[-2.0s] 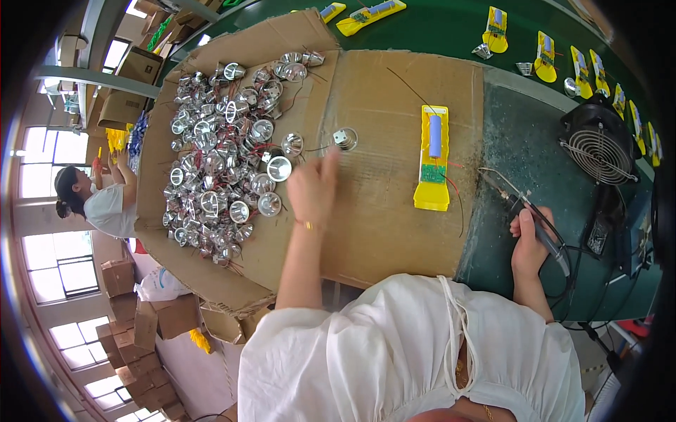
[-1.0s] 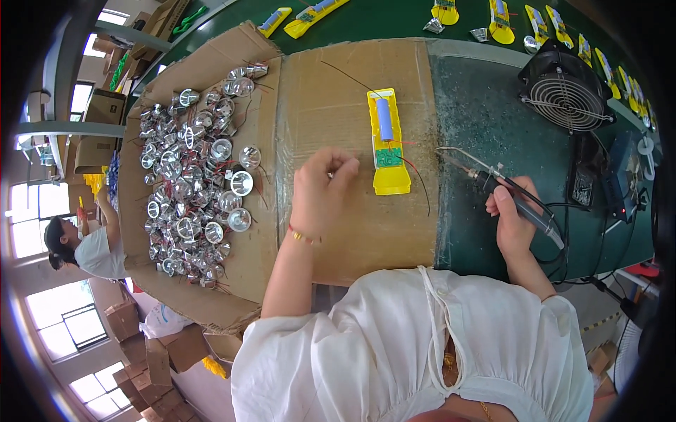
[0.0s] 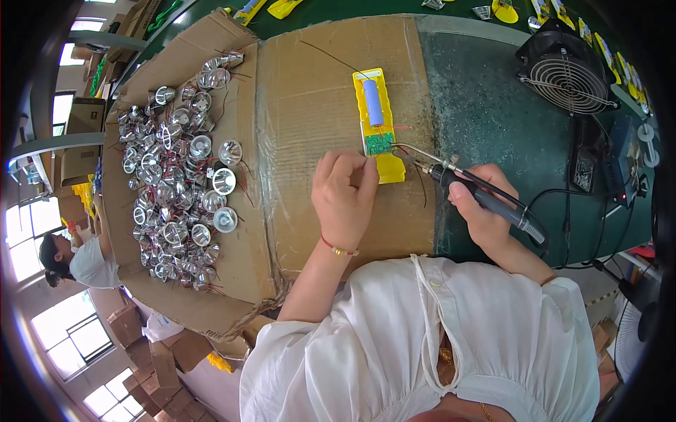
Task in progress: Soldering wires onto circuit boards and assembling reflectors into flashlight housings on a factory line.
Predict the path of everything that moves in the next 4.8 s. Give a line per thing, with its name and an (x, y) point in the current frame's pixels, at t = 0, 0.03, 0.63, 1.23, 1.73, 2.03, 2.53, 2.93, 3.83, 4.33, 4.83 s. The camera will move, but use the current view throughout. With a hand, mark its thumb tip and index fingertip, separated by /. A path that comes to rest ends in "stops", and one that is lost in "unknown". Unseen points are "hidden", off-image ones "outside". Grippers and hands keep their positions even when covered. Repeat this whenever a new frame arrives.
soldering iron: (484, 197) (484, 198) (489, 195) (475, 186) (491, 182) (512, 184) (501, 186) (510, 182) (510, 183) (482, 193) (479, 188)
yellow flashlight housing: (377, 127) (377, 127) (377, 127) (377, 127) (377, 127) (383, 123) outside stops
yellow flashlight housing: (286, 5) (286, 5) (286, 5) (286, 5) (286, 5) (286, 5) outside (356, 71) (377, 123) stops
silver reflector with wires: hidden hidden hidden hidden (365, 198) (382, 199) outside stops
silver reflector with wires: hidden hidden hidden hidden hidden hidden hidden (233, 149) (348, 198) (365, 194) (365, 199)
left hand: (372, 163)/(365, 167) (371, 162)/(365, 166) (371, 157)/(364, 165) (372, 156)/(367, 162) (370, 152)/(365, 158) (372, 152)/(365, 160) (325, 0)/outside (375, 118)/(343, 95) (330, 144)/(332, 143) (370, 156)/(365, 156) (376, 153)/(370, 156)
right hand: (454, 184)/(462, 178) (454, 184)/(461, 177) (459, 179)/(466, 173) (444, 172)/(450, 169) (467, 169)/(469, 164) (492, 168)/(495, 166) (480, 173)/(487, 170) (490, 168)/(494, 163) (482, 169)/(487, 164) (453, 179)/(461, 172) (448, 176)/(455, 171)

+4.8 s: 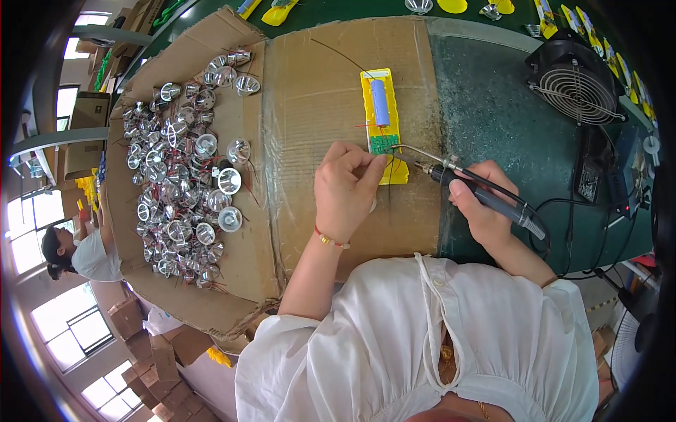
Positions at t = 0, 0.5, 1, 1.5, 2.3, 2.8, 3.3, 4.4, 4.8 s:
soldering iron: (484, 195) (500, 198) (499, 198) (482, 187) (517, 183) (528, 182) (526, 177) (524, 175) (517, 180)
yellow flashlight housing: (383, 128) (383, 128) (383, 128) (383, 128) (385, 123) outside stops
silver reflector with wires: (370, 204) (370, 206) (370, 204) (370, 203) (368, 201) (379, 22) stops
pile of silver reflectors: (181, 176) (181, 176) (181, 176) (181, 176) (181, 176) (181, 176) (199, 172) (194, 152) (190, 160)
left hand: (382, 157)/(376, 159) (380, 159)/(375, 161) (377, 168)/(370, 166) (374, 154)/(366, 160) (376, 152)/(366, 159) (309, 26)/(289, 6) (149, 241)/(154, 260) (162, 124)/(169, 124) (151, 145)/(133, 146)
right hand: (453, 182)/(460, 178) (475, 180)/(477, 174) (469, 183)/(475, 178) (448, 174)/(455, 169) (493, 165)/(495, 163) (505, 159)/(502, 156) (506, 157)/(503, 155) (506, 158)/(504, 156) (500, 164)/(498, 162)

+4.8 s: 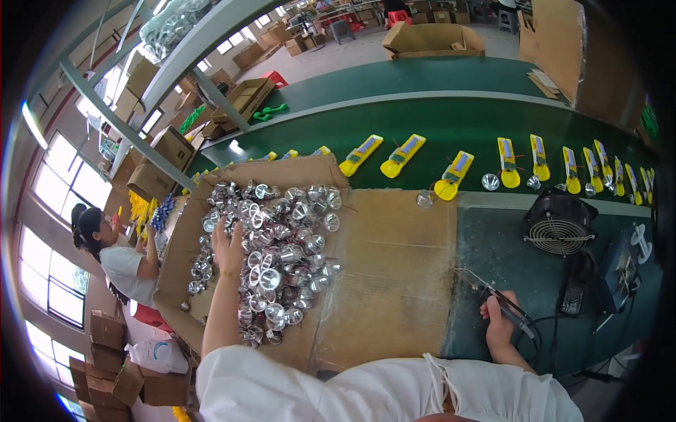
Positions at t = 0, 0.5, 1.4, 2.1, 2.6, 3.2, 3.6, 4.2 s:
soldering iron: (505, 307) (505, 310) (492, 308) (499, 306) (502, 307) (504, 322) (507, 332) (484, 338)
yellow flashlight housing: (402, 155) (402, 155) (403, 154) (404, 161) (403, 233) (423, 285) stops
silver reflector with wires: hidden hidden hidden hidden hidden (350, 267) (393, 312) hidden
left hand: (240, 226)/(222, 217) (247, 276)/(231, 276) (401, 177)/(395, 156) (407, 179)/(393, 163) (405, 261)/(394, 248) (354, 283)/(355, 267) (392, 303)/(390, 299) (414, 307)/(411, 307)
right hand: (492, 296)/(492, 296) (486, 296)/(488, 296) (477, 298)/(480, 298) (480, 292)/(482, 293) (485, 293)/(486, 294) (492, 309)/(492, 306) (492, 323)/(496, 316) (462, 327)/(470, 323)

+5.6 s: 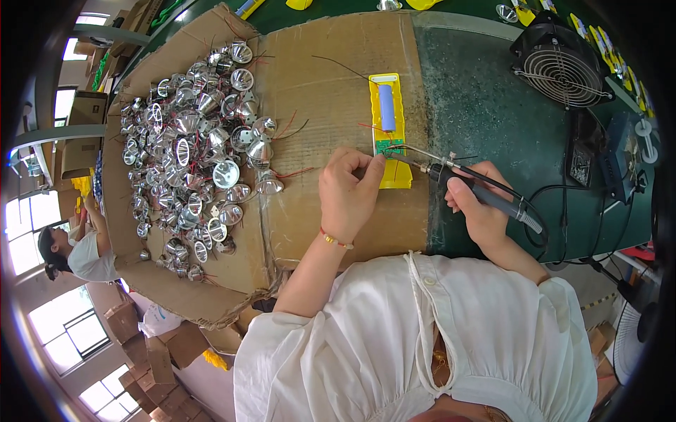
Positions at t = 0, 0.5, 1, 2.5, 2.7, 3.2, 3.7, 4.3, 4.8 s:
soldering iron: (484, 193) (499, 192) (484, 198) (512, 175) (508, 183) (513, 172) (512, 178) (509, 186) (485, 198)
yellow flashlight housing: (389, 132) (389, 132) (389, 132) outside outside (379, 121) stops
silver reflector with wires: hidden hidden (375, 198) outside stops
silver reflector with wires: hidden hidden hidden hidden hidden (260, 131) (262, 135) (340, 190) (342, 175)
left hand: (379, 157)/(372, 165) (379, 155)/(371, 165) (378, 158)/(371, 166) outside (343, 3)/outside (332, 145)/(309, 119) (273, 140)/(273, 142) (348, 151)/(348, 154) (362, 156)/(358, 157)
right hand: (452, 178)/(458, 175) (469, 175)/(474, 172) (451, 183)/(458, 179) (491, 152)/(491, 151) (485, 160)/(487, 159) (490, 145)/(489, 149) unknown

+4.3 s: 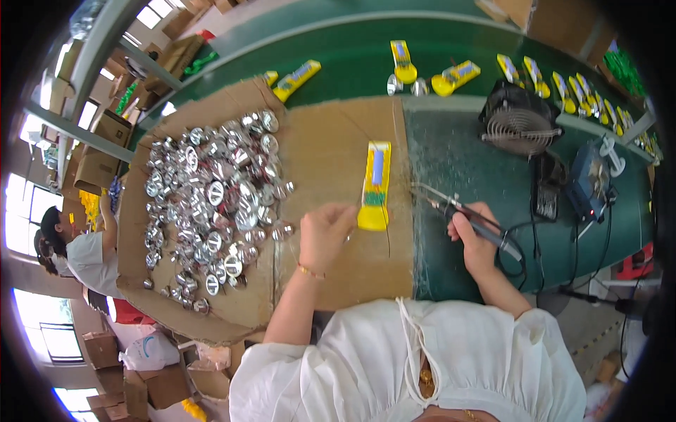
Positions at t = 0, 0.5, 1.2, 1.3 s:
soldering iron: (481, 229) (460, 240) (461, 234) (460, 234)
silver reflector with wires: (345, 236) (347, 224) stops
right hand: (456, 214)/(458, 212) (429, 230)/(438, 227) (432, 221)/(439, 219) (432, 222)/(439, 219)

